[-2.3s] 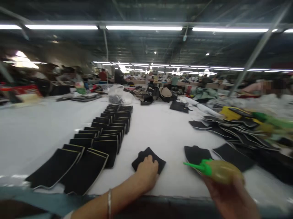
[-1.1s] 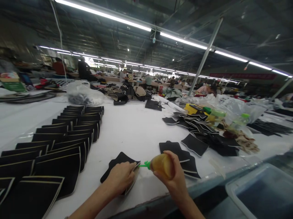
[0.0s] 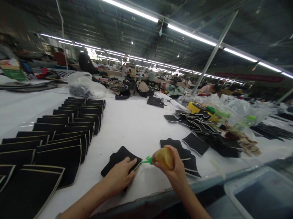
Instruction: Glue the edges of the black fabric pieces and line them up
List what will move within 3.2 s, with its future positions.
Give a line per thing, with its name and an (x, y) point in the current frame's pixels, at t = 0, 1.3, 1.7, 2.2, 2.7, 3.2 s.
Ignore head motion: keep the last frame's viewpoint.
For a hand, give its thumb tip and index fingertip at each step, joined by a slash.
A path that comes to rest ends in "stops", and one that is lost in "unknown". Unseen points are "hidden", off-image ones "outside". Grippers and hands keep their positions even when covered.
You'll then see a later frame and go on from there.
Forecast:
glue bottle with green nozzle: (163, 159) (161, 170) (162, 169) (157, 178) (162, 166) (166, 159)
right hand: (157, 161)/(165, 148) (156, 177)/(161, 159) (157, 177)/(163, 159) (158, 182)/(161, 161) (159, 170)/(164, 154) (162, 165)/(168, 151)

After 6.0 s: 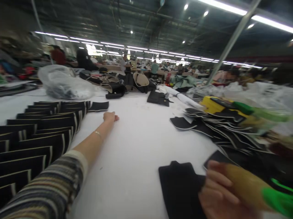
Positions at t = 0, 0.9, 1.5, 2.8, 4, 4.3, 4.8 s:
glue bottle with green nozzle: (245, 186) outside outside hidden outside outside hidden
black fabric piece: (180, 189) outside outside outside outside outside outside
left hand: (124, 111)/(123, 113) outside outside outside outside outside outside

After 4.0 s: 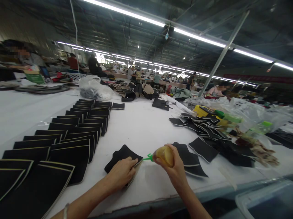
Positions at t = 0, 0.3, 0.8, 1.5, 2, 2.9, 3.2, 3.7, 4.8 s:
glue bottle with green nozzle: (163, 156) (162, 161) (161, 166) (157, 176) (159, 172) (165, 165) (166, 163) (194, 156) hidden
black fabric piece: (123, 162) (123, 161) (124, 162) (124, 162) (124, 162) (124, 162) (124, 162) (124, 164) (125, 107)
left hand: (133, 166)/(140, 163) (134, 166)/(140, 163) (134, 166)/(140, 163) (135, 166)/(139, 162) (134, 167)/(139, 162) (134, 165)/(140, 163) (134, 166)/(140, 162) (133, 164)/(137, 160) (123, 105)/(123, 107)
right hand: (158, 160)/(165, 148) (157, 163)/(163, 151) (157, 168)/(162, 154) (156, 179)/(160, 160) (156, 178)/(161, 159) (160, 166)/(167, 152) (162, 164)/(168, 151) (198, 155)/(182, 149) unknown

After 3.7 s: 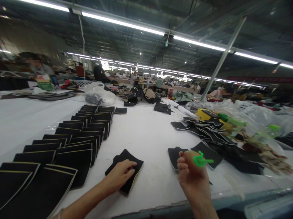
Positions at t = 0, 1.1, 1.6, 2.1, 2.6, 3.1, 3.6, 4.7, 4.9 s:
glue bottle with green nozzle: (194, 161) hidden hidden (206, 152) (207, 152) (213, 155) (202, 151) (186, 169) (184, 171)
black fabric piece: (125, 168) (125, 112) (123, 111) (120, 111) stops
black fabric piece: (176, 156) (176, 156) (176, 156) (176, 156) (176, 156) (199, 155) (144, 173) (133, 172) (134, 172)
left hand: (133, 168)/(137, 164) (124, 110)/(124, 111) unknown

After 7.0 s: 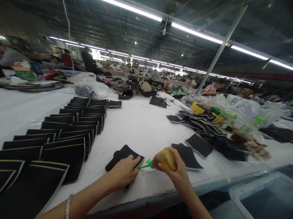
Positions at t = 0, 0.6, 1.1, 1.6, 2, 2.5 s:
glue bottle with green nozzle: (163, 160) (159, 171) (161, 168) (159, 174) (158, 178) (162, 172)
right hand: (159, 163)/(165, 150) (157, 170)/(161, 156) (158, 171)/(162, 157) (157, 176)/(161, 158) (157, 181)/(160, 161) (158, 177)/(163, 159)

